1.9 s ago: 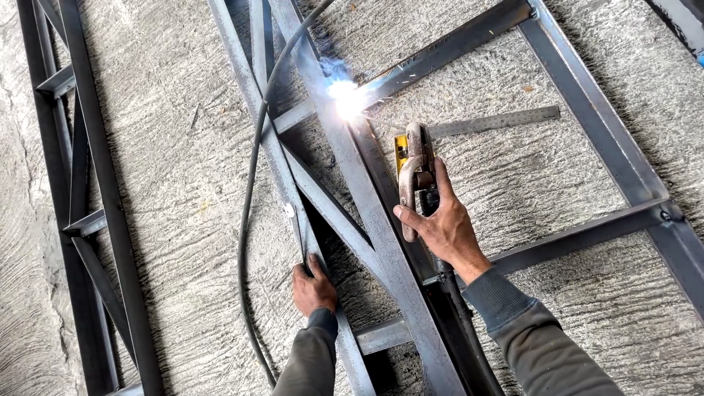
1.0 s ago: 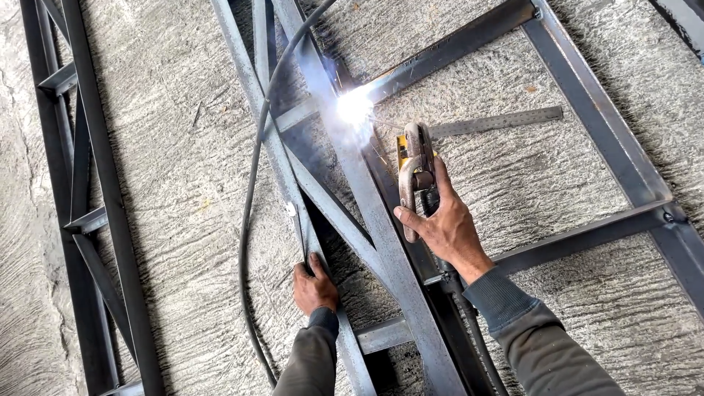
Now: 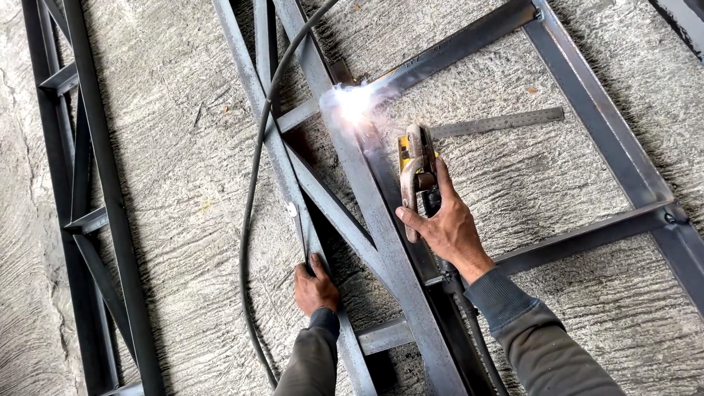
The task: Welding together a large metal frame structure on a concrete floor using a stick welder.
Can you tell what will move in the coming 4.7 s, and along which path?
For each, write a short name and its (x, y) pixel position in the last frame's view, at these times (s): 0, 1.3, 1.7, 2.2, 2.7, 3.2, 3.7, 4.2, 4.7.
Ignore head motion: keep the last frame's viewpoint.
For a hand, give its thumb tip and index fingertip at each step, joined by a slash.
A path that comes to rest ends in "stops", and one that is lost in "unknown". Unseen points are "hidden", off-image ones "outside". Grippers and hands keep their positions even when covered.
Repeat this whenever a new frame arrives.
stick welding electrode holder: (418, 184) (417, 186) (415, 187) (416, 185) (575, 121) (615, 73) (583, 80) (574, 82) (572, 84)
right hand: (393, 211)/(440, 157) (394, 213)/(438, 161) (395, 213)/(438, 161) (395, 212)/(438, 161) (550, 155)/(573, 87) (586, 139)/(663, 34) (565, 134)/(615, 48) (558, 132)/(603, 52) (557, 134)/(600, 54)

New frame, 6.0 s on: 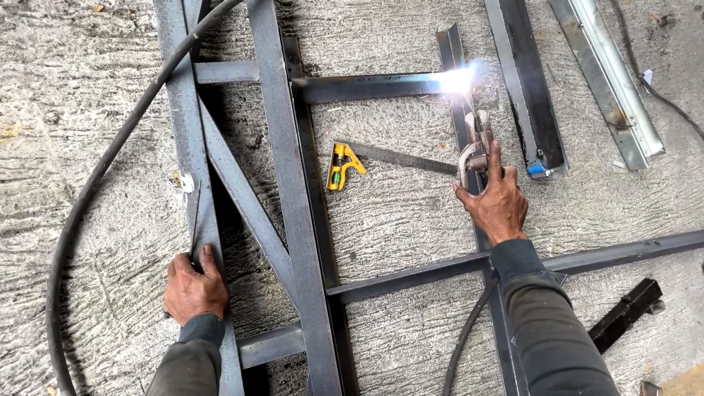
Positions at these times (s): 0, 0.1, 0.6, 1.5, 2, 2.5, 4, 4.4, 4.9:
stick welding electrode holder: (475, 154) (474, 155) (475, 154) (478, 152) (478, 151) (477, 151) outside outside outside
thin spare welding rod: (196, 222) (197, 222) (197, 222) (197, 222) (196, 221) (195, 221) (183, 219) (180, 210) (180, 208)
left hand: (206, 246)/(194, 267) (206, 247)/(194, 267) (207, 247)/(193, 266) (208, 249)/(194, 265) (206, 250)/(194, 265) (207, 250)/(193, 265) (195, 242)/(179, 254) (193, 240)/(162, 240) (193, 240)/(154, 241)
right hand: (455, 186)/(498, 142) (456, 186)/(498, 142) (455, 186)/(499, 141) (458, 185)/(503, 140) (459, 184)/(503, 140) (459, 186)/(502, 141) outside outside outside

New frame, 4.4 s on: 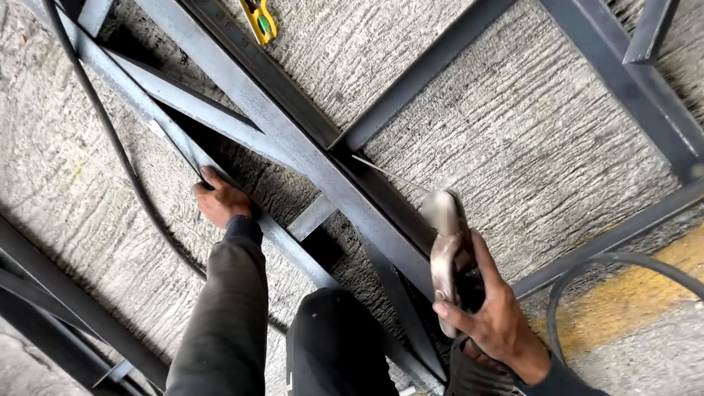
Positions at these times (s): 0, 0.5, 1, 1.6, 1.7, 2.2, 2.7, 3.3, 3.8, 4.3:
stick welding electrode holder: (452, 262) (425, 245) (428, 244) stops
right hand: (438, 306)/(474, 229) (416, 289)/(450, 216) (417, 285)/(448, 212) stops

